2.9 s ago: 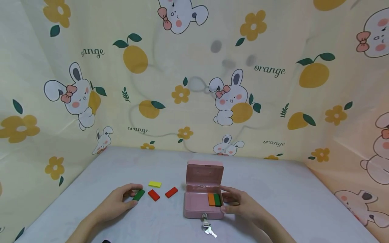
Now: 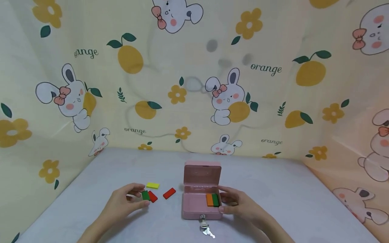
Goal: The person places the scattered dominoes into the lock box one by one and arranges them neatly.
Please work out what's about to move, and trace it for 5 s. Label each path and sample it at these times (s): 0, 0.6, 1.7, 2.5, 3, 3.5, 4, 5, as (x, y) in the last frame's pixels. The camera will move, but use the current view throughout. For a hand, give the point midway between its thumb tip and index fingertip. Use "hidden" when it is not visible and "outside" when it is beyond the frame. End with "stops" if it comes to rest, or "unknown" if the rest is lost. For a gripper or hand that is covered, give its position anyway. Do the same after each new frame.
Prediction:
green domino: (145, 195) (147, 195) (194, 195) (201, 198) (203, 199) stops
left hand: (152, 194) (154, 194) (201, 195) (209, 197) (209, 200) stops

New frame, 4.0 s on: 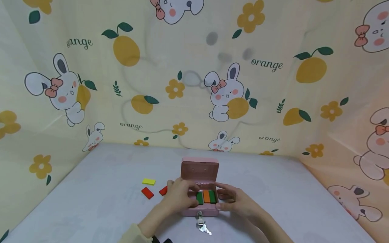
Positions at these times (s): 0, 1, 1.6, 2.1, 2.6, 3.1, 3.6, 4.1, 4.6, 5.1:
left hand: (203, 196) (204, 196) (204, 196) (203, 195) (204, 196) (204, 195) (202, 192) (165, 187) (154, 189) (154, 191)

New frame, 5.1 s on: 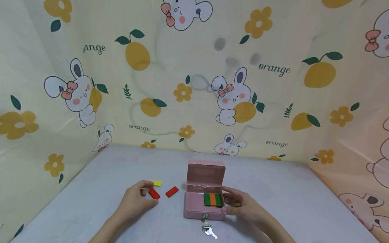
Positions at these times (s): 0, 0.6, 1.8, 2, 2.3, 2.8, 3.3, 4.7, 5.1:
red domino: (154, 194) (154, 194) (154, 193) (153, 193) (152, 192) (154, 191) (155, 190) (162, 193) (163, 193)
left hand: (160, 192) (160, 193) (160, 193) (160, 192) (159, 191) (160, 191) (161, 189) (168, 193) (168, 193)

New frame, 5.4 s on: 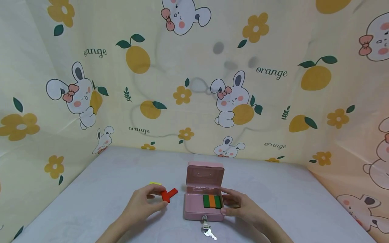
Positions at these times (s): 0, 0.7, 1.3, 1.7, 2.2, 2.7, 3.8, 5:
red domino: (165, 196) (173, 193) (186, 192) (193, 195) (197, 200) (198, 202) (198, 203) (201, 201)
left hand: (170, 196) (178, 192) (191, 191) (198, 194) (203, 200) stops

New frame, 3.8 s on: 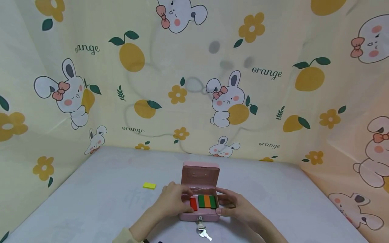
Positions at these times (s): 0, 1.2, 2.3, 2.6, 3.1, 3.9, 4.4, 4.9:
left hand: (198, 203) (199, 202) (200, 202) (200, 201) (200, 201) (180, 189) (161, 187) (167, 193)

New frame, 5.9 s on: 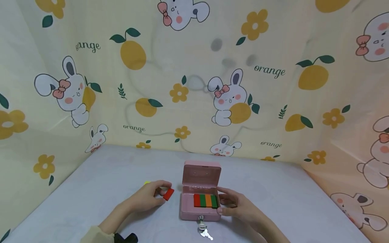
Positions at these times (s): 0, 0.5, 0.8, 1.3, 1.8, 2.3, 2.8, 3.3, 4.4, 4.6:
red domino: (168, 194) (168, 194) (168, 194) (168, 194) (167, 194) (169, 196) (172, 194) (174, 192) (181, 194) (182, 195)
left hand: (174, 193) (174, 193) (173, 193) (173, 193) (173, 193) (175, 195) (177, 194) (179, 191) (187, 193) (189, 194)

